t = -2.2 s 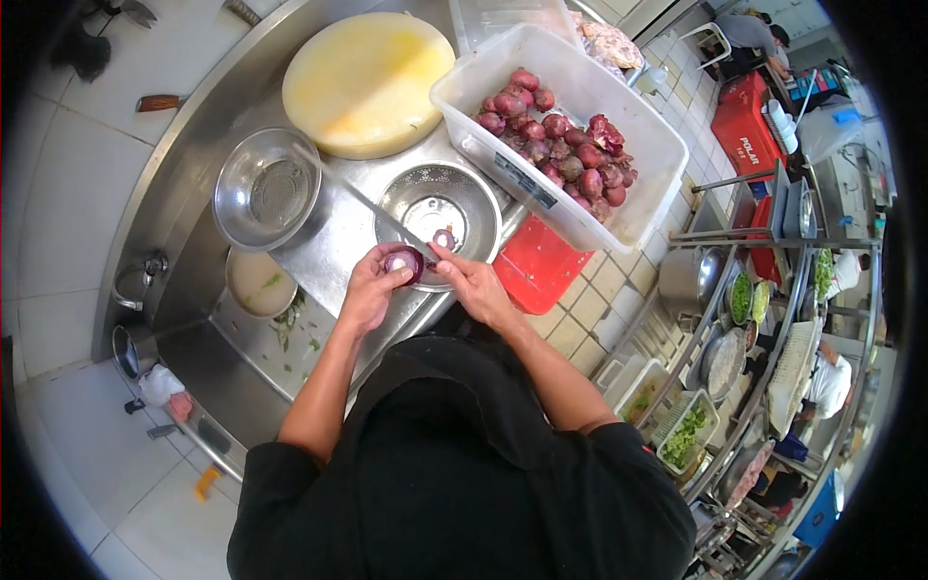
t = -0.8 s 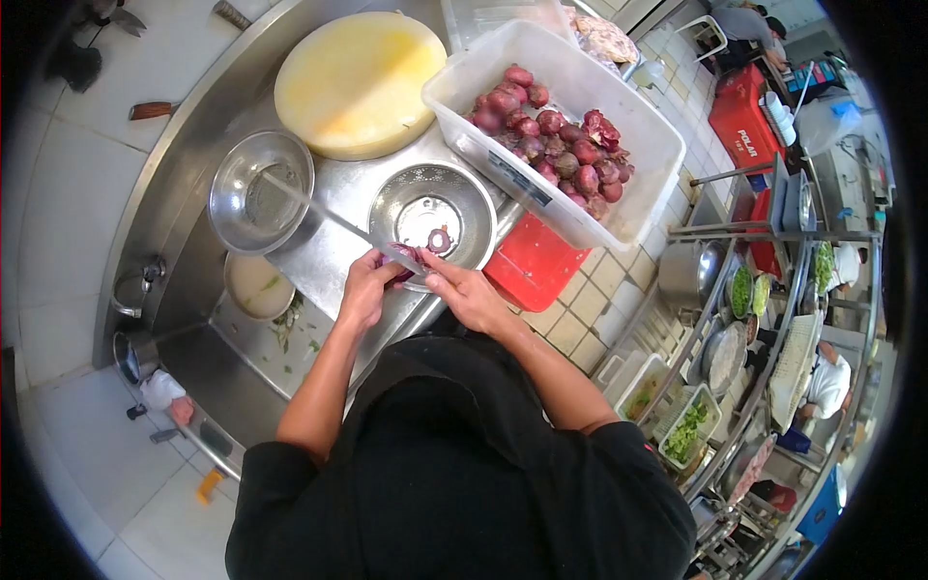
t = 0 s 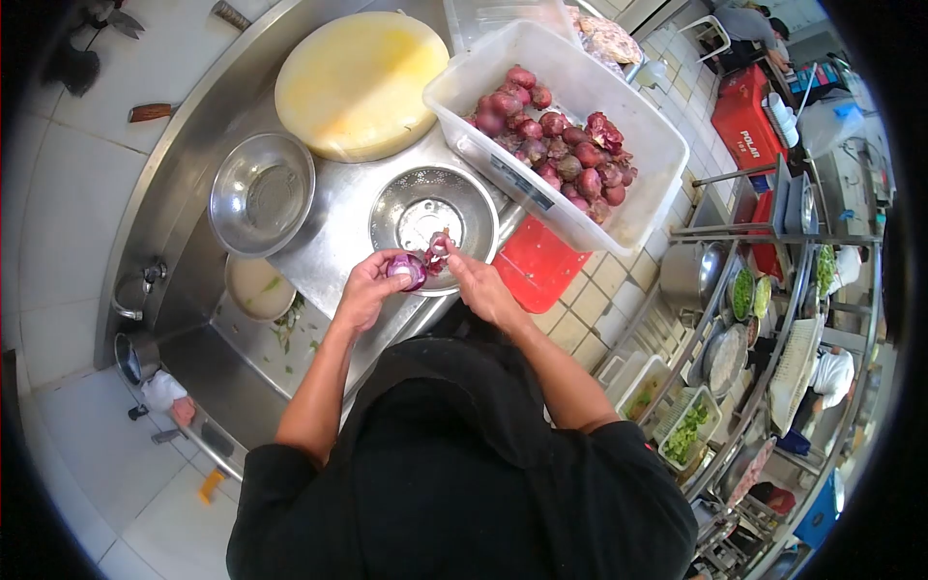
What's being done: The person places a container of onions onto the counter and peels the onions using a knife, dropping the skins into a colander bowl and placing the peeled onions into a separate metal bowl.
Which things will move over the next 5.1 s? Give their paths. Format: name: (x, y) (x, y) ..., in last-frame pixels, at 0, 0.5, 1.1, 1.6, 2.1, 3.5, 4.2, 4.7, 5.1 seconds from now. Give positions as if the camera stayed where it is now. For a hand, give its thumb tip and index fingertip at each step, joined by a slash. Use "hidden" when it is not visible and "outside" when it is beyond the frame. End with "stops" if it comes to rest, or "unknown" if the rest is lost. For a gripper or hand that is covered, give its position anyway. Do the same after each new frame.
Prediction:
long knife with yellow handle: (416, 232) (360, 248) (414, 201) (373, 220) (371, 230) (358, 234) (354, 249) (376, 226) (354, 234)
red onion: (406, 271) (402, 274) (399, 255) (390, 254) stops
left hand: (409, 281)/(410, 255) (411, 278)/(413, 259) (401, 275)/(396, 243) (410, 263)/(395, 235) (418, 268)/(394, 233) (407, 269)/(393, 238) stops
right hand: (449, 261)/(445, 254) (431, 283)/(426, 260) (455, 254)/(452, 244) (436, 280)/(437, 250) (424, 281)/(426, 246) (422, 280)/(420, 255) (422, 288)/(424, 253) (424, 268)/(418, 253) (424, 275)/(420, 248)

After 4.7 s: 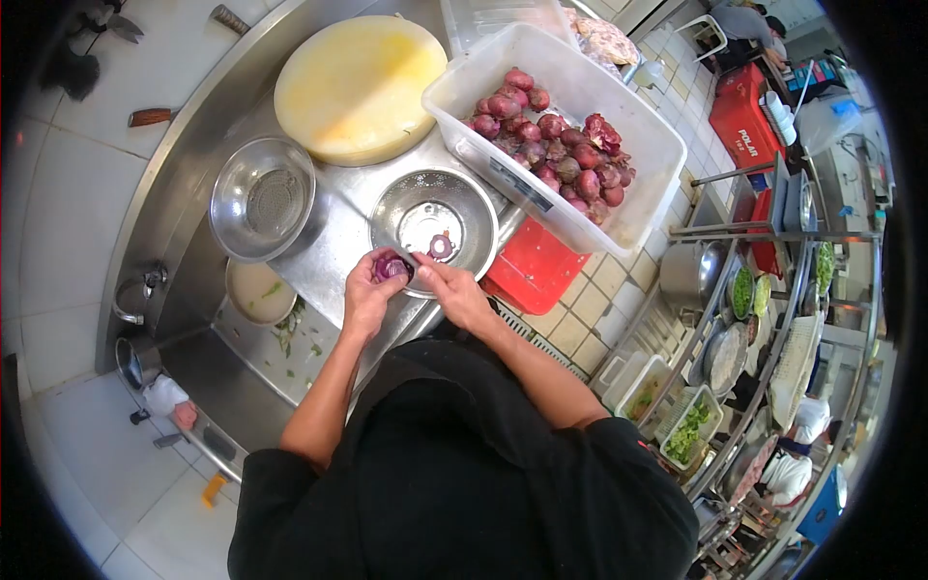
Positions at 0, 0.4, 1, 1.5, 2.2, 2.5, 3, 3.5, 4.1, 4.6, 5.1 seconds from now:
long knife with yellow handle: (377, 229) (355, 238) (377, 230) (354, 250) (376, 227) (355, 248) (372, 230) (353, 247) (384, 225) (354, 247) (366, 236)
left hand: (405, 278)/(395, 250) (405, 270)/(399, 246) (408, 277)/(399, 253) (409, 278)/(398, 258) (385, 263)/(383, 243) (387, 262)/(390, 249) (401, 274)/(396, 261) (390, 265)/(384, 247) (393, 274)/(389, 250) (399, 271)/(393, 246) (408, 285)/(402, 252)
right hand: (425, 271)/(419, 256) (425, 278)/(421, 250) (430, 273)/(428, 248) (416, 289)/(416, 257) (426, 272)/(422, 251) (416, 286)/(417, 255) (421, 274)/(419, 250) (414, 288)/(413, 254) (427, 266)/(418, 256) (421, 284)/(416, 259) (427, 276)/(420, 260)

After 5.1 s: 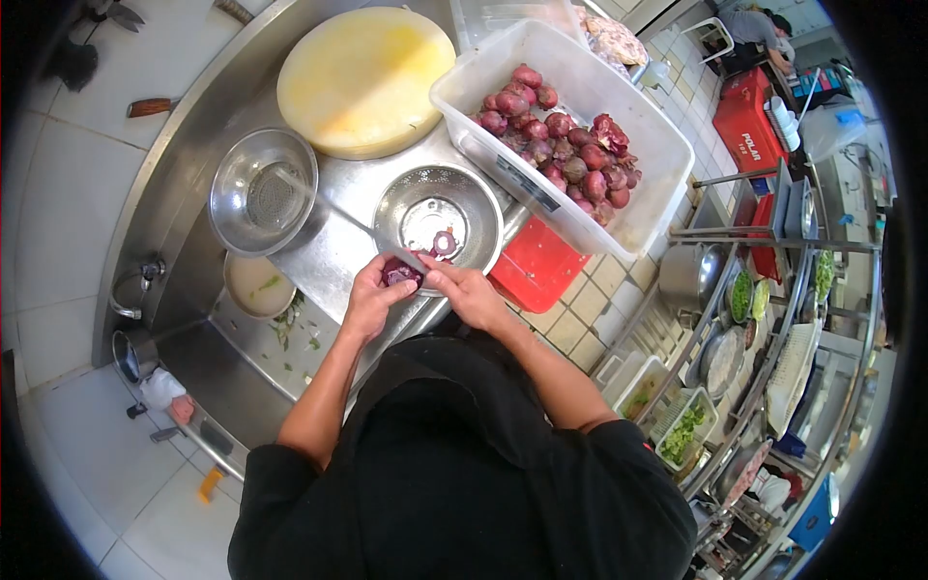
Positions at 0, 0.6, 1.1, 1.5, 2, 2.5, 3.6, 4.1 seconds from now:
long knife with yellow handle: (370, 232) (355, 251) (415, 216) (352, 236) (425, 208) (425, 198) (653, 138) (490, 156)
red onion: (400, 273) (391, 264) (390, 262) (383, 252) (384, 252) (288, 191) (305, 186) (305, 186)
left hand: (412, 284)/(406, 249) (412, 276)/(402, 248) (404, 274)/(392, 242) (397, 263)/(388, 237) (398, 259)/(381, 236) (301, 193)/(291, 178) (536, 156)/(531, 138) (475, 190)/(472, 149)
right hand: (431, 275)/(425, 257) (426, 292)/(425, 260) (446, 261)/(441, 250) (420, 281)/(417, 248) (446, 248)/(433, 272) (448, 280)/(452, 241) (658, 231)/(658, 207) (538, 260)/(542, 221)

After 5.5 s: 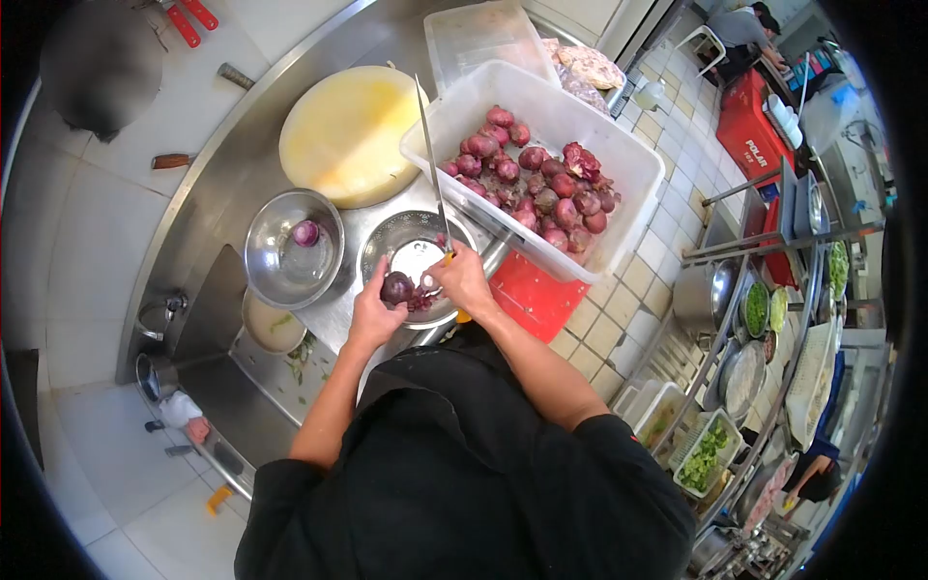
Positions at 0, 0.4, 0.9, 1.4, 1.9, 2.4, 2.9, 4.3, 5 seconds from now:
long knife with yellow handle: (439, 200) (384, 225) (388, 266) (383, 247) (385, 238) (416, 237) (425, 238) (398, 260) (354, 282)
red onion: (396, 287) (376, 274) (382, 261) (399, 270) (404, 283) (410, 280) (395, 290) stops
left hand: (401, 303)/(384, 257) (380, 284)/(369, 256) (385, 266)/(377, 245) (404, 274)/(400, 255) (416, 294)/(404, 269) (412, 283)/(411, 263) (389, 292)/(393, 268) (418, 290)/(411, 274) (405, 295)/(409, 281)
right hand: (434, 268)/(437, 248) (419, 278)/(432, 259) (440, 306)/(450, 293) (425, 288)/(434, 286) (415, 275)/(422, 284) (444, 254)/(444, 292) (448, 253)/(446, 285) (418, 282)/(429, 277) (414, 309)/(419, 279)

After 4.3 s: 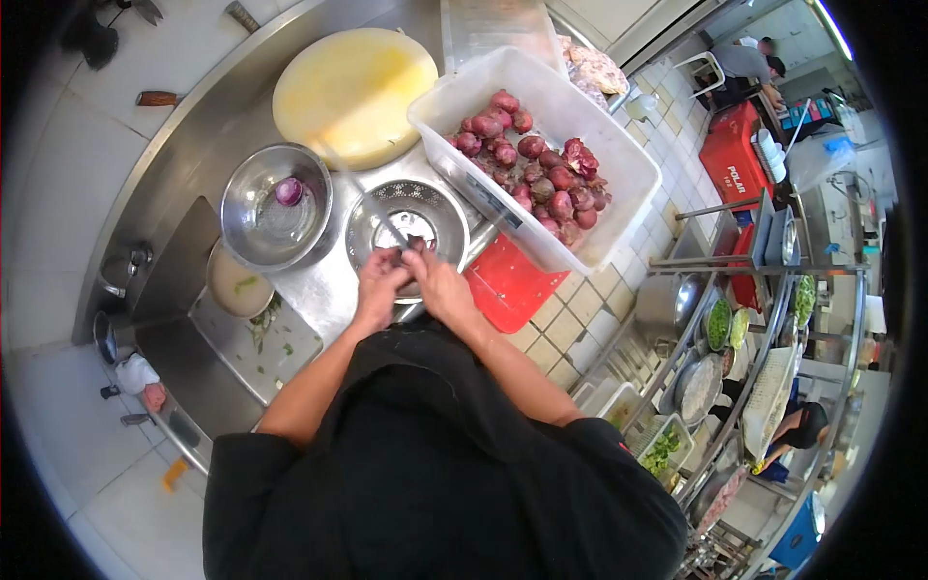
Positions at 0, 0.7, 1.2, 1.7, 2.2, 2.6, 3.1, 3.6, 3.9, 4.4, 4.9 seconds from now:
long knife with yellow handle: (392, 229) (346, 246) (383, 228) (344, 243) (399, 211) (411, 207) (398, 198) (394, 222) (365, 214) (387, 208) (383, 219)
red onion: (394, 261) (390, 263) (389, 270) (382, 259) (389, 266) (388, 263) (372, 255) (373, 255) stops
left hand: (408, 262)/(401, 245) (395, 267)/(399, 252) (395, 275)/(395, 252) (393, 267)/(394, 250) (391, 282)/(389, 243) (393, 276)/(395, 246) (370, 259)/(374, 235) (382, 254)/(380, 240) (393, 269)/(378, 241) (387, 265)/(381, 239) (390, 272)/(383, 242)
right hand: (412, 254)/(420, 250) (409, 281)/(412, 251) (426, 258)/(418, 258) (406, 276)/(406, 250) (423, 242)/(420, 273) (433, 234)/(427, 256) (430, 241)/(430, 234) (428, 254)/(412, 268) (411, 253)/(401, 267) (419, 248)/(422, 249) (414, 253)/(409, 250)

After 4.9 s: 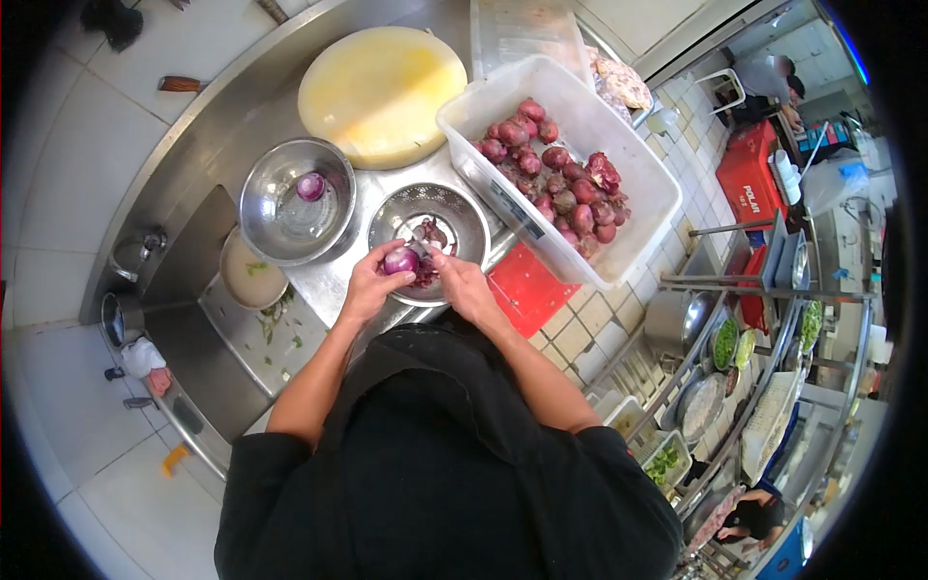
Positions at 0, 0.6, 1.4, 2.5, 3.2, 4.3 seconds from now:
long knife with yellow handle: (407, 222) (429, 232) (668, 207) (650, 196) (651, 192) (435, 208)
red onion: (400, 262) (302, 211) hidden hidden hidden (321, 226)
left hand: (411, 275)/(405, 245) (323, 215)/(309, 197) (578, 229)/(583, 211) (534, 177)/(548, 168) (537, 213)/(542, 195) (452, 231)/(445, 205)
right hand: (437, 258)/(430, 255) (464, 266)/(461, 264) (663, 271)/(651, 260) (641, 268)/(658, 245) (641, 266)/(656, 245) (486, 268)/(494, 242)

